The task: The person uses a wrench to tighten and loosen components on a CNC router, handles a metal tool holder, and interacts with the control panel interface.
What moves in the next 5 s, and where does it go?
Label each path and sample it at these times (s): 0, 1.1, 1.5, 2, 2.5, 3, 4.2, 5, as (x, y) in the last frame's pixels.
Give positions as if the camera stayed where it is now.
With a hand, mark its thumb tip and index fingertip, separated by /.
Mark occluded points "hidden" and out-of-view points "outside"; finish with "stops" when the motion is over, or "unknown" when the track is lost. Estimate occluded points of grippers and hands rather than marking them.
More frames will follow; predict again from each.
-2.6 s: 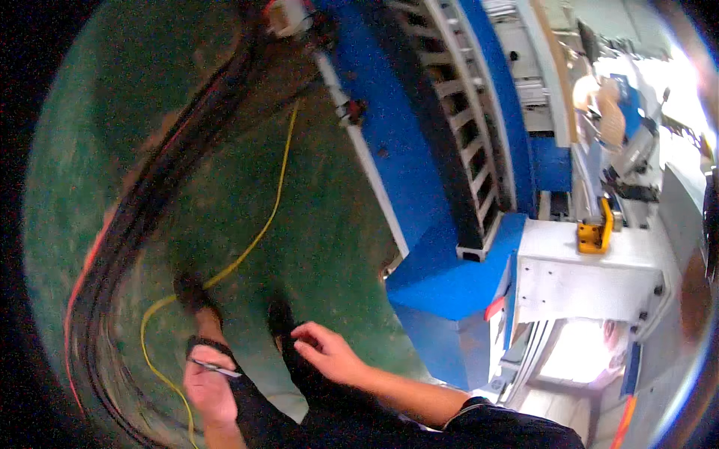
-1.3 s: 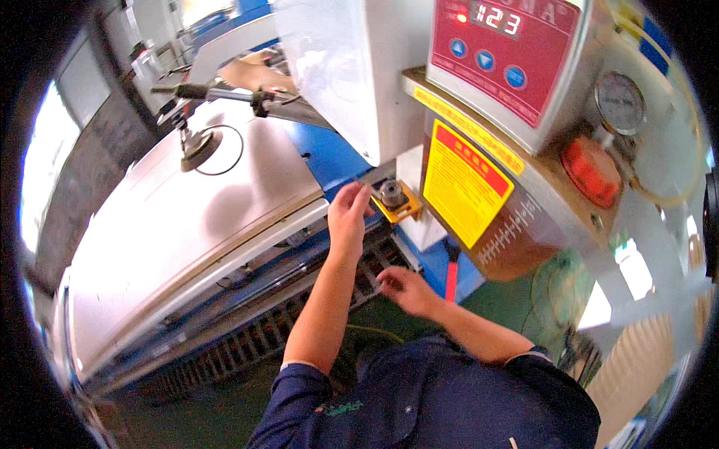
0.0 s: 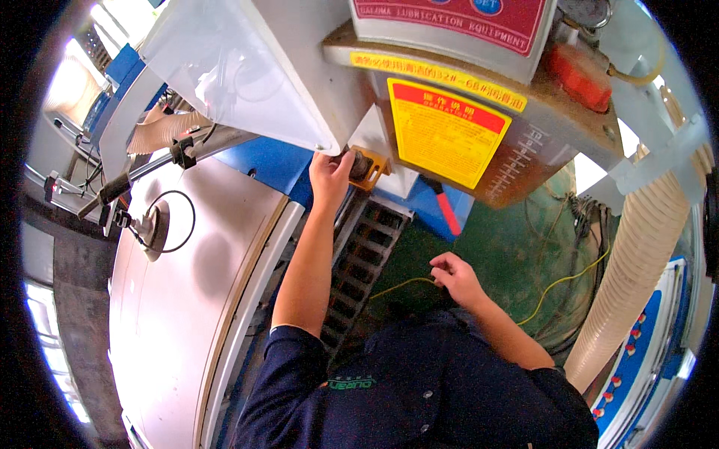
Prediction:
metal tool holder collet nut: (358, 165) (358, 165) (360, 162) (359, 160) (352, 159) (350, 161) (342, 161) (341, 160)
left hand: (351, 149)/(343, 154) (354, 154)/(347, 154) (356, 155)/(349, 158) (356, 157)/(349, 158) (366, 163)/(344, 147) (360, 154)/(347, 151) (363, 167)/(354, 150) (364, 167)/(352, 135)
right hand: (433, 271)/(433, 265) (424, 272)/(424, 267) (421, 269)/(422, 264) (413, 263)/(413, 258) (412, 269)/(412, 262) (413, 271)/(413, 265) (384, 186)/(383, 180) (376, 178)/(378, 150)

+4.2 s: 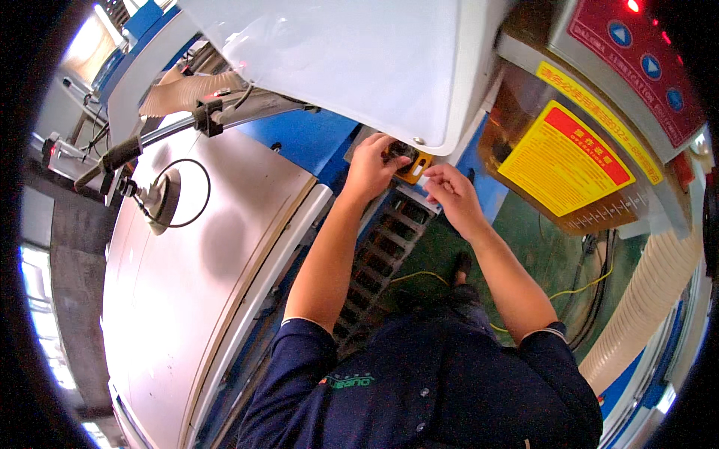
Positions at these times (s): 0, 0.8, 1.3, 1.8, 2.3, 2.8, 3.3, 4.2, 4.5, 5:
left hand: (405, 159)/(397, 140) (405, 159)/(397, 124) (410, 161)/(395, 126) (410, 164)/(396, 132) (411, 158)/(396, 133) (409, 156)/(396, 136) (410, 162)/(399, 134) (422, 162)/(399, 132) (412, 163)/(404, 137) (412, 163)/(400, 137)
right hand: (428, 183)/(426, 177) (417, 172)/(423, 144) (418, 175)/(425, 138) (406, 152)/(413, 142) (401, 145)/(409, 141) (401, 146)/(410, 145) (414, 169)/(425, 148) (469, 211)/(482, 196) (473, 218)/(487, 205) (474, 215)/(486, 205)

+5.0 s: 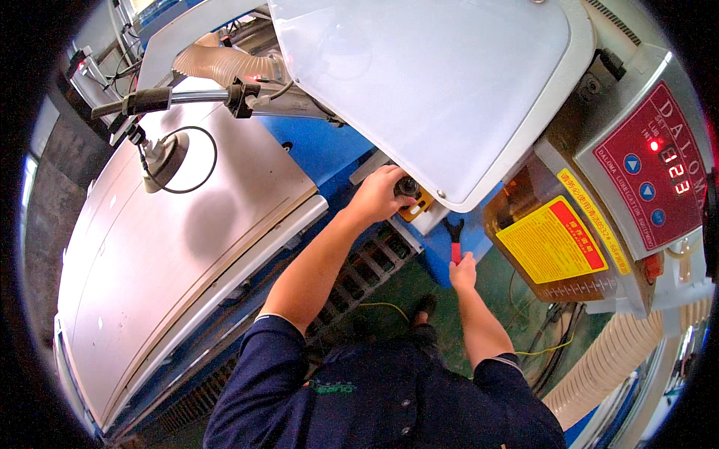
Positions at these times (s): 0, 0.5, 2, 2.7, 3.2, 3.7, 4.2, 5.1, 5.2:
red-handled black wrench: (456, 248) (447, 275) (363, 244) (360, 227) (354, 218) (337, 172) (334, 176) (339, 243) (353, 247)
left hand: (412, 201)/(409, 174) (415, 198)/(406, 171) (353, 238)/(346, 221) (336, 226)/(331, 213) (334, 203)/(328, 218) (325, 169)/(317, 184) (337, 147)/(329, 156) (319, 253)/(328, 261) (350, 285)/(355, 289)
right hand: (453, 263)/(466, 255) (447, 281)/(447, 281) (360, 217)/(363, 215) (349, 212)/(349, 211) (350, 218)/(350, 206) (334, 191)/(340, 192) (341, 169)/(347, 172) (342, 257)/(342, 255) (359, 275)/(360, 274)

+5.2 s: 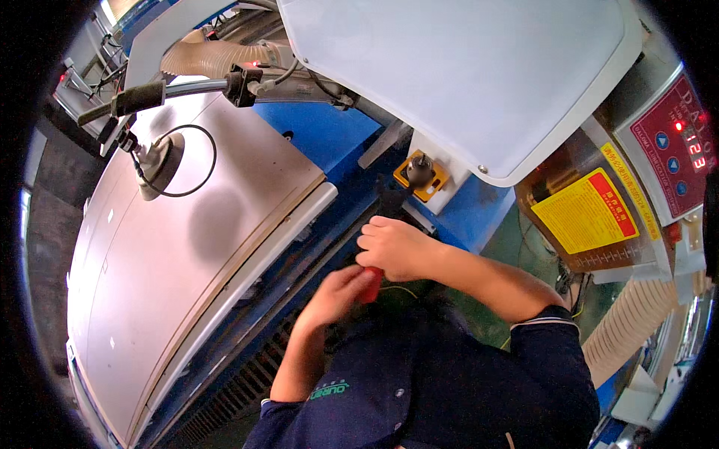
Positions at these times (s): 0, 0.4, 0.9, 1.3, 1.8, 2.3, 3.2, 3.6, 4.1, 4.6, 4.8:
red-handled black wrench: (382, 231) (409, 213) (438, 215) (441, 209) (444, 209) (443, 207) (422, 212) (418, 222) (412, 236) (397, 236) (411, 242)
metal tool holder collet nut: (419, 169) (419, 169) (420, 165) (417, 163) (419, 164) (418, 164) (422, 168) (420, 169) (420, 187) (412, 182) (424, 189)
left hand: (369, 273)/(374, 277) (411, 263)/(412, 268) (461, 267)/(457, 265) (469, 256)/(464, 255) (471, 253)/(468, 259) (468, 249)/(473, 256) (417, 225)/(416, 258) (408, 231)/(424, 264) (405, 246)/(407, 277) (382, 244)/(396, 282) (400, 254)/(407, 290)
right hand: (377, 261)/(378, 260) (404, 248)/(409, 247) (451, 224)/(451, 204) (440, 222)/(444, 197) (441, 219)/(445, 194) (441, 220)/(443, 200) (412, 217)/(418, 221) (401, 210)/(405, 230) (396, 225)/(402, 242) (383, 219)/(393, 239) (398, 229)/(407, 247)

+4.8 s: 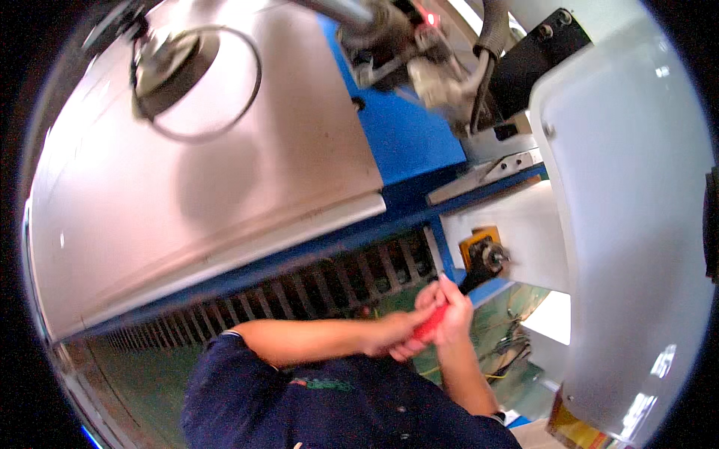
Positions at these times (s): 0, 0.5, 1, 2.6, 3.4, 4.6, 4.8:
red-handled black wrench: (452, 300) (435, 288) (435, 289) (482, 307) (498, 290) (512, 271) (533, 261)
metal tool holder collet nut: (492, 257) (474, 243) (478, 238) (482, 244) (488, 246) (502, 230) (523, 221)
left hand: (433, 303)/(421, 341) (411, 289)/(406, 331) (418, 291)/(408, 327) (391, 364)/(387, 355) (301, 334)/(305, 339) (118, 322)/(113, 323) (99, 298)/(89, 297)
right hand: (446, 278)/(444, 301) (428, 263)/(421, 284) (436, 257)/(429, 278) (468, 313)/(478, 301) (487, 303)/(488, 297) (513, 279)/(508, 285) (532, 270)/(531, 277)

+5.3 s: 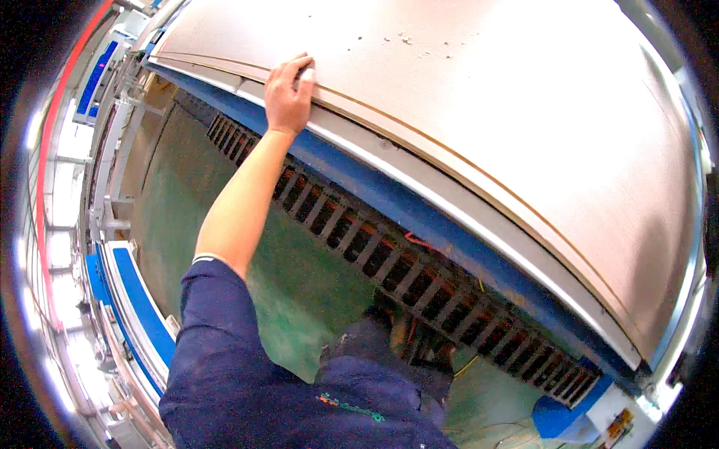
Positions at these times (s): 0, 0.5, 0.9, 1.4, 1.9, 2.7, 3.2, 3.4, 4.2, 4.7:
red-handled black wrench: (611, 442) outside outside outside outside outside outside outside outside outside
metal tool holder collet nut: (625, 425) (625, 431) (620, 430) (624, 433) (626, 429) (621, 441) (616, 443) (620, 431) (617, 441) (622, 429)
left hand: (304, 74)/(304, 59) (271, 82)/(280, 64) (291, 75)/(295, 60) (278, 73)/(284, 56) (272, 74)/(280, 57) (265, 80)/(272, 63) unknown
right hand: (618, 356)/(610, 358) (611, 398)/(603, 399) outside outside outside outside outside outside outside outside

